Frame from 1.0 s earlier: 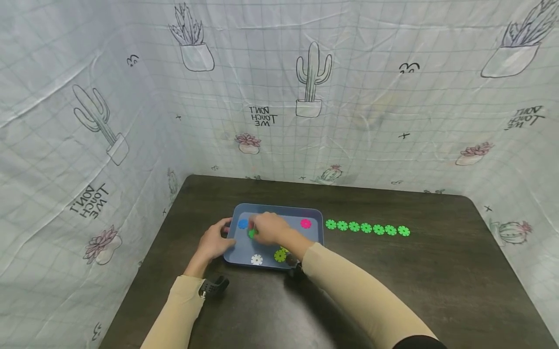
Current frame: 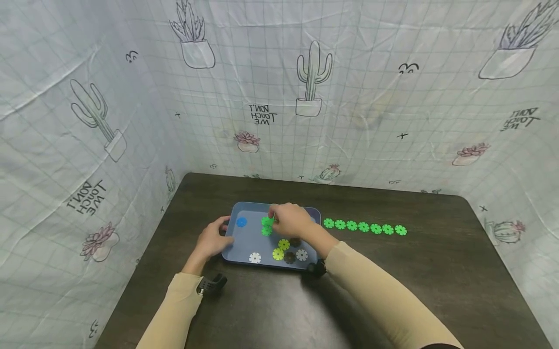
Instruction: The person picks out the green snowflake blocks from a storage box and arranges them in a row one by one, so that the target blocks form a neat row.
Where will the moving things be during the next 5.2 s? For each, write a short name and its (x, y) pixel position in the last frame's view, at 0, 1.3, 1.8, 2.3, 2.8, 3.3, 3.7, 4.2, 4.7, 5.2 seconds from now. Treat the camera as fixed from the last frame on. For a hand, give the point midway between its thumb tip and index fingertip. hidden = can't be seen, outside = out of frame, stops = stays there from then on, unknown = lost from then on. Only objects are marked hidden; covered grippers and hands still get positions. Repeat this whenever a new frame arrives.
green snowflake block: (271, 222) (319, 213) (342, 212) (364, 215) (394, 219) (411, 224) (412, 228) stops
right hand: (282, 220) (329, 212) (351, 211) (373, 214) (401, 217) (420, 221) (424, 227) (424, 226) (416, 221) (386, 210)

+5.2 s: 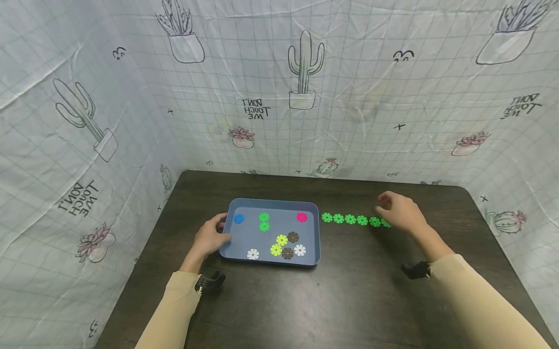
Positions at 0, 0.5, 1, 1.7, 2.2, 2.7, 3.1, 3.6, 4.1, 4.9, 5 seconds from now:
green snowflake block: (264, 227) (264, 227) (264, 227) (264, 227) (264, 227) (264, 227) (264, 227) (265, 230) (264, 230) (271, 218) (274, 217)
right hand: (385, 204) (356, 202) (333, 205) (301, 212) (286, 220) (274, 224) (273, 226) (275, 229) (273, 230) (280, 217) (283, 215)

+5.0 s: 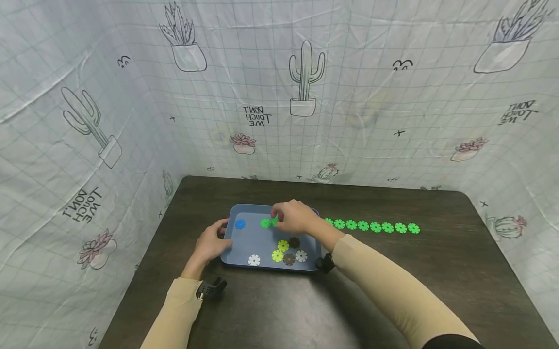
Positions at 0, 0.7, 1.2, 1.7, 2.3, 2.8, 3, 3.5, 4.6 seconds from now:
green snowflake block: (275, 222) (297, 211) (312, 209) (326, 209) (349, 214) (366, 216) (374, 218) (394, 218) (427, 226)
right hand: (284, 220) (306, 210) (322, 208) (336, 209) (358, 213) (375, 215) (382, 215) (402, 215) (439, 224)

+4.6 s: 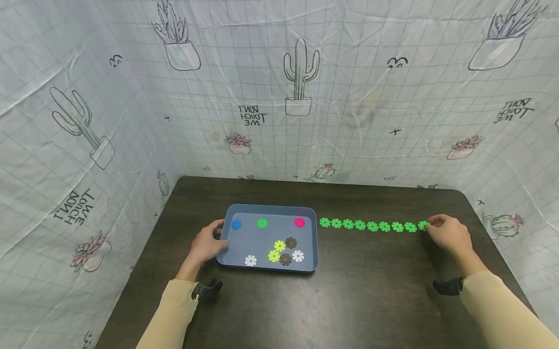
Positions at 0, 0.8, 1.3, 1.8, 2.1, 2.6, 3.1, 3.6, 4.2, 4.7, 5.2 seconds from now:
right hand: (436, 223) (431, 220) (409, 213) (380, 208) (363, 207) (338, 207) (312, 210) (288, 212) (275, 216) (270, 220) (273, 226)

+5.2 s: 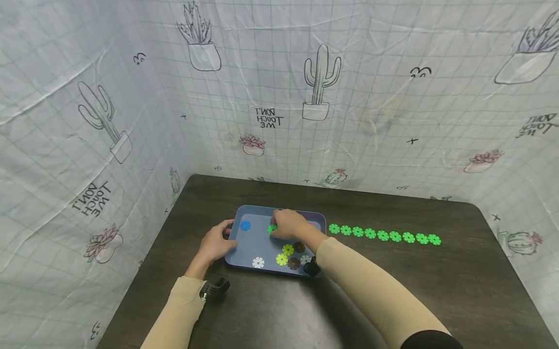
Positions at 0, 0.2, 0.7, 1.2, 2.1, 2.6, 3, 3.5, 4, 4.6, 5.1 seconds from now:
green snowflake block: (273, 229) (271, 229) (277, 224) (295, 221) (328, 216) (351, 217) (374, 217) (400, 223) (431, 230) (451, 238) (450, 240)
right hand: (282, 229) (281, 228) (287, 222) (305, 220) (337, 215) (361, 216) (383, 216) (408, 221) (441, 227) (462, 236) (463, 239)

